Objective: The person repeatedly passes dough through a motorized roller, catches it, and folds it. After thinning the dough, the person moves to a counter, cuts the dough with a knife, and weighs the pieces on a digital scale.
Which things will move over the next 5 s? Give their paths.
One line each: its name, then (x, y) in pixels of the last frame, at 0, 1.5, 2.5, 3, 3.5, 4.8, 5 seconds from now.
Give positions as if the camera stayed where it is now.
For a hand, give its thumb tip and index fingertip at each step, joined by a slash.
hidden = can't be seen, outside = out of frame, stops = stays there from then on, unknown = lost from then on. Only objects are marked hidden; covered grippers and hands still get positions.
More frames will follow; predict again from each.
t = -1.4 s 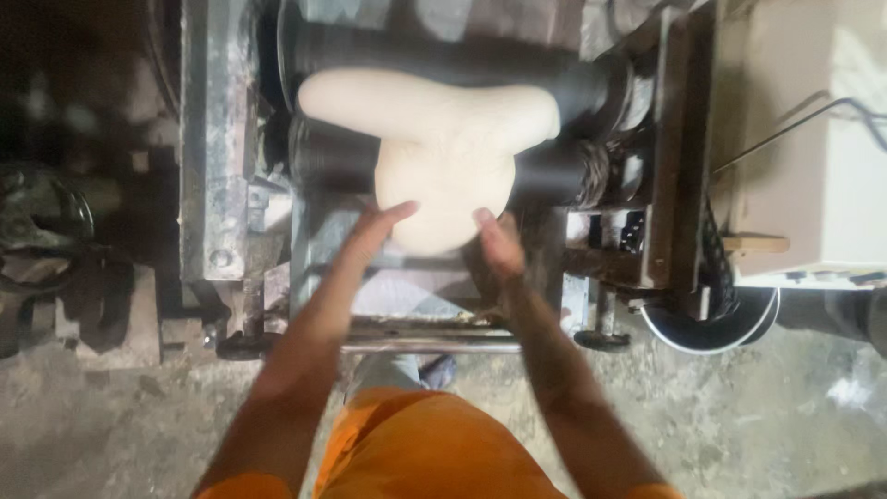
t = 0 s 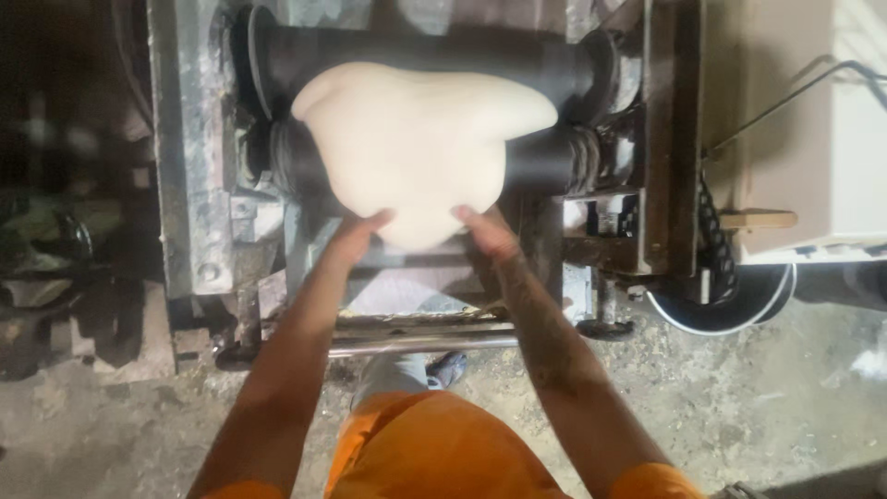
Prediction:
large pale dough mass: (416, 146) (411, 134) (423, 145) (445, 131) (441, 136) (455, 144) (463, 125)
left hand: (397, 210)/(396, 183) (407, 205)/(374, 193) (409, 227)/(395, 202) (424, 228)/(386, 193) (419, 202)/(423, 184) (401, 251)/(365, 203) (446, 236)/(421, 191)
right hand: (451, 198)/(446, 183) (390, 26)/(402, 81) (485, 219)/(474, 208) (502, 221)/(485, 197) (495, 179)/(468, 156) (501, 241)/(492, 215) (474, 220)/(468, 195)

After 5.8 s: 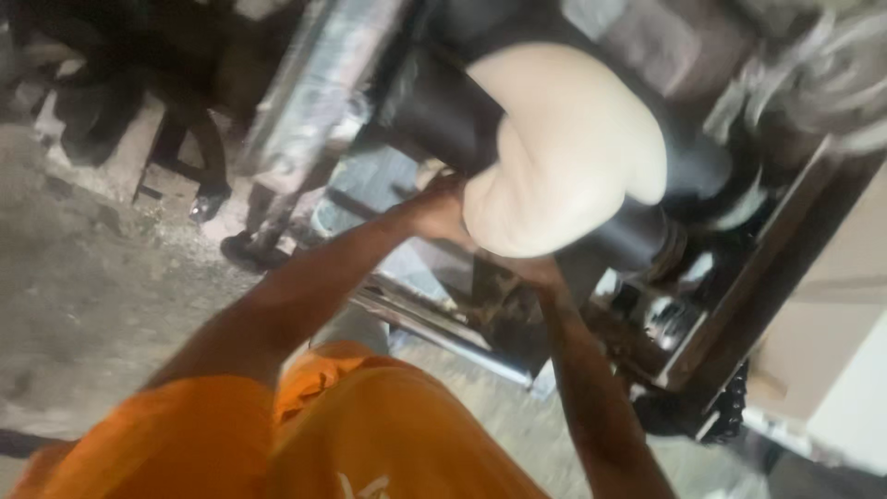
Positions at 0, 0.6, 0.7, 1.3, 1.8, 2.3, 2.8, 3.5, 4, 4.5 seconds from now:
large pale dough mass: (565, 150) (527, 166) (513, 155) (441, 235) (499, 249) (508, 168) (499, 172) (473, 157) (494, 160) (500, 164)
left hand: (470, 251)/(488, 190) (478, 202)/(476, 174) (469, 211)/(465, 185) (473, 128)/(464, 107) (486, 250)/(498, 223) (466, 88)/(478, 92) (498, 70)/(517, 74) (496, 135)/(498, 132) (462, 168)/(469, 172) (469, 133)/(489, 142)
right hand: (497, 248)/(491, 218) (488, 209)/(490, 189) (461, 218)/(465, 199) (474, 322)/(482, 307) (498, 252)/(530, 247) (542, 233)/(520, 209) (513, 218)/(510, 203) (512, 186)/(507, 173) (526, 200)/(512, 183) (543, 197)/(523, 174)

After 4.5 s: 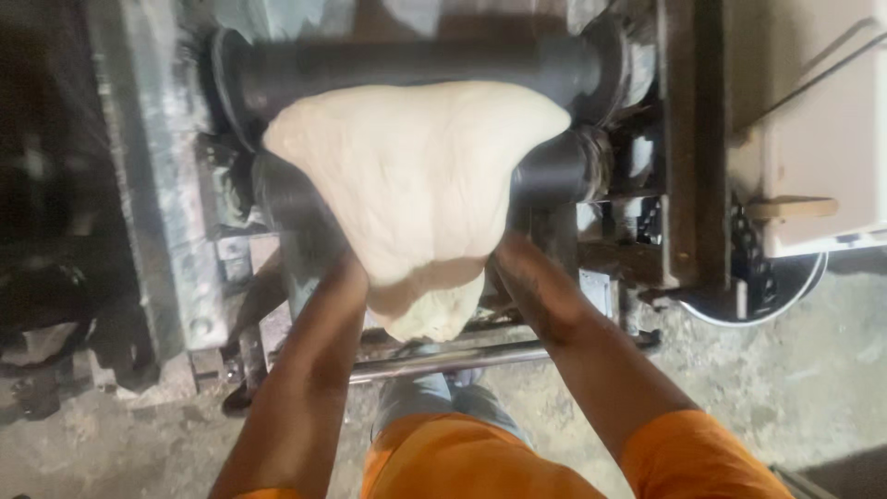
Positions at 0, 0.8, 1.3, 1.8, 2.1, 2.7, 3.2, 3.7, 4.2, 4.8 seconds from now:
large pale dough mass: (416, 187) (394, 167) (394, 136) (417, 158) (393, 146) (401, 152) (423, 168) (408, 166) (415, 165) (418, 156)
left hand: (372, 182)/(400, 174) (353, 234)/(351, 232) (392, 300)/(344, 277) (355, 200)/(377, 180) (345, 186)/(358, 161) (394, 229)/(380, 208) (337, 220)/(345, 189) (383, 232)/(378, 206) (331, 194)/(333, 169) (393, 225)/(385, 200)
right hand: (464, 192)/(443, 181) (457, 194)/(447, 195) (465, 280)/(484, 245) (481, 185)/(453, 171) (490, 170)/(484, 147) (458, 216)/(452, 192) (521, 195)/(496, 170) (469, 218)/(457, 188) (517, 181)/(506, 149) (474, 218)/(463, 192)

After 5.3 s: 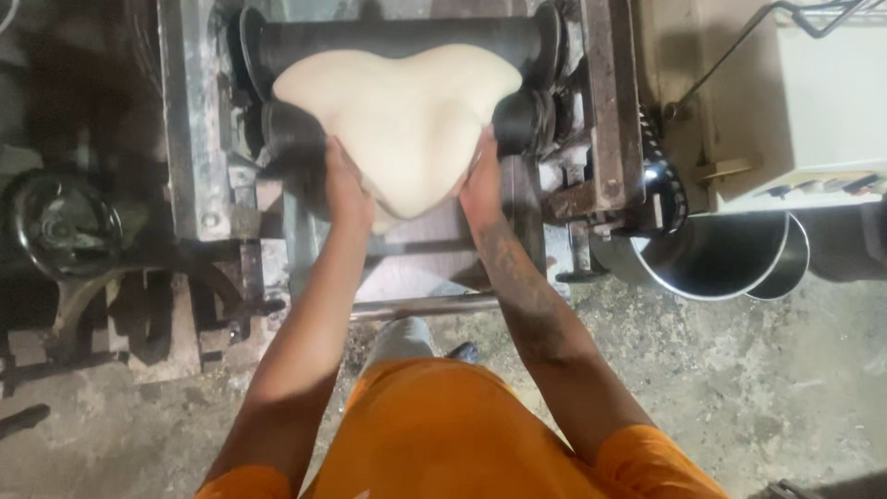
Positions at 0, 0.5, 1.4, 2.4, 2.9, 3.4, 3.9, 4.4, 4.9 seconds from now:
left hand: (328, 137)/(342, 127) (390, 216)/(368, 199) (340, 243)/(334, 240) (280, 158)/(301, 141) (391, 211)/(374, 195) (336, 133)/(365, 119) (365, 254)/(356, 254) (346, 158)/(364, 146) (338, 230)/(326, 225)
right hand: (485, 138)/(464, 122) (448, 213)/(453, 197) (473, 220)/(469, 223) (503, 188)/(499, 171) (444, 202)/(453, 192) (484, 111)/(453, 102) (473, 252)/(478, 238) (460, 139)/(438, 128) (484, 235)/(480, 221)

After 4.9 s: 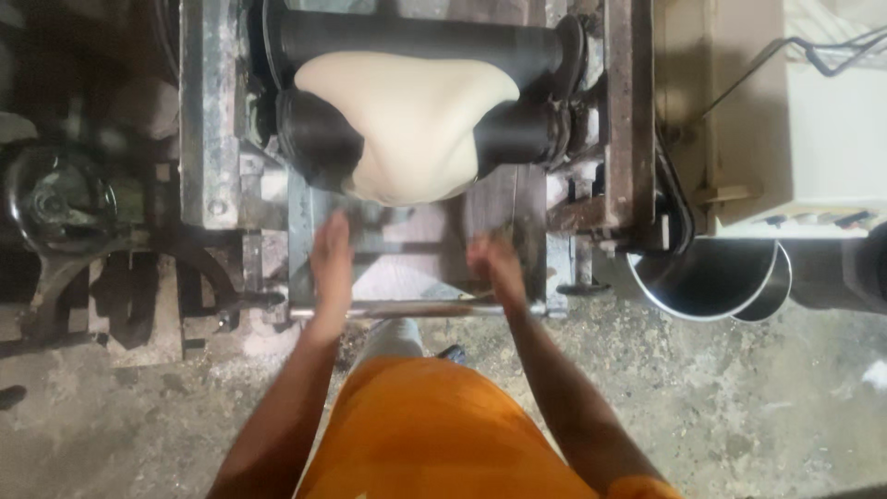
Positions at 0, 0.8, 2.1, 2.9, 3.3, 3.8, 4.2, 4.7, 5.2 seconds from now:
large pale dough mass: (412, 122) (415, 120) (410, 125) (424, 124) (416, 131) (430, 115) (436, 119) (445, 94) (460, 102)
left hand: (342, 226)/(329, 220) (343, 131)/(368, 120) (337, 148)/(355, 133) (372, 159)/(395, 149) (349, 171)/(364, 163) (401, 196)/(376, 163) (370, 199)/(377, 187) (414, 171)/(417, 154) (433, 179)/(439, 169)
right hand: (486, 242)/(482, 228) (497, 128)/(470, 106) (507, 137)/(477, 119) (495, 161)/(463, 143) (525, 175)/(503, 161) (459, 195)/(464, 179) (469, 184)/(460, 170) (443, 156)/(442, 148) (450, 178)/(449, 171)

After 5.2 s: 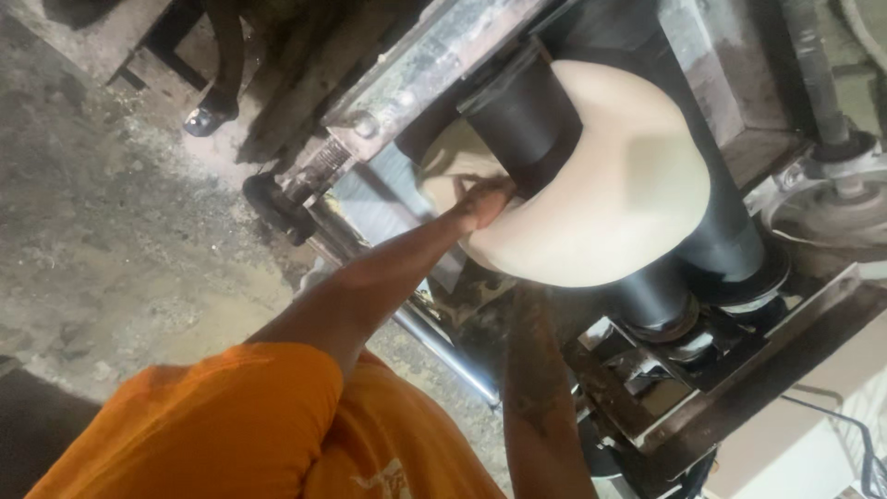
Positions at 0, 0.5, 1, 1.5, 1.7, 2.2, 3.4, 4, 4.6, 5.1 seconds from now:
large pale dough mass: (610, 180) (618, 187) (601, 178) (569, 201) (552, 217) (557, 195) (551, 184) (563, 178) (604, 240) (652, 186)
left hand: (516, 204)/(525, 197) (514, 196)/(520, 207) (505, 262)/(523, 208) (509, 248)/(525, 217) (499, 233)/(505, 204) (473, 224)/(486, 192) (457, 144)/(459, 144) (518, 158)/(525, 168) (529, 170)/(556, 185) (403, 247)/(405, 257)
right hand: (538, 233)/(538, 218) (550, 239)/(551, 219) (516, 263)/(528, 232) (500, 261)/(513, 234) (493, 247)/(509, 223) (494, 253)/(519, 232) (702, 288)/(745, 299) (582, 241)/(567, 217) (642, 351)/(610, 303) (582, 271)/(589, 253)

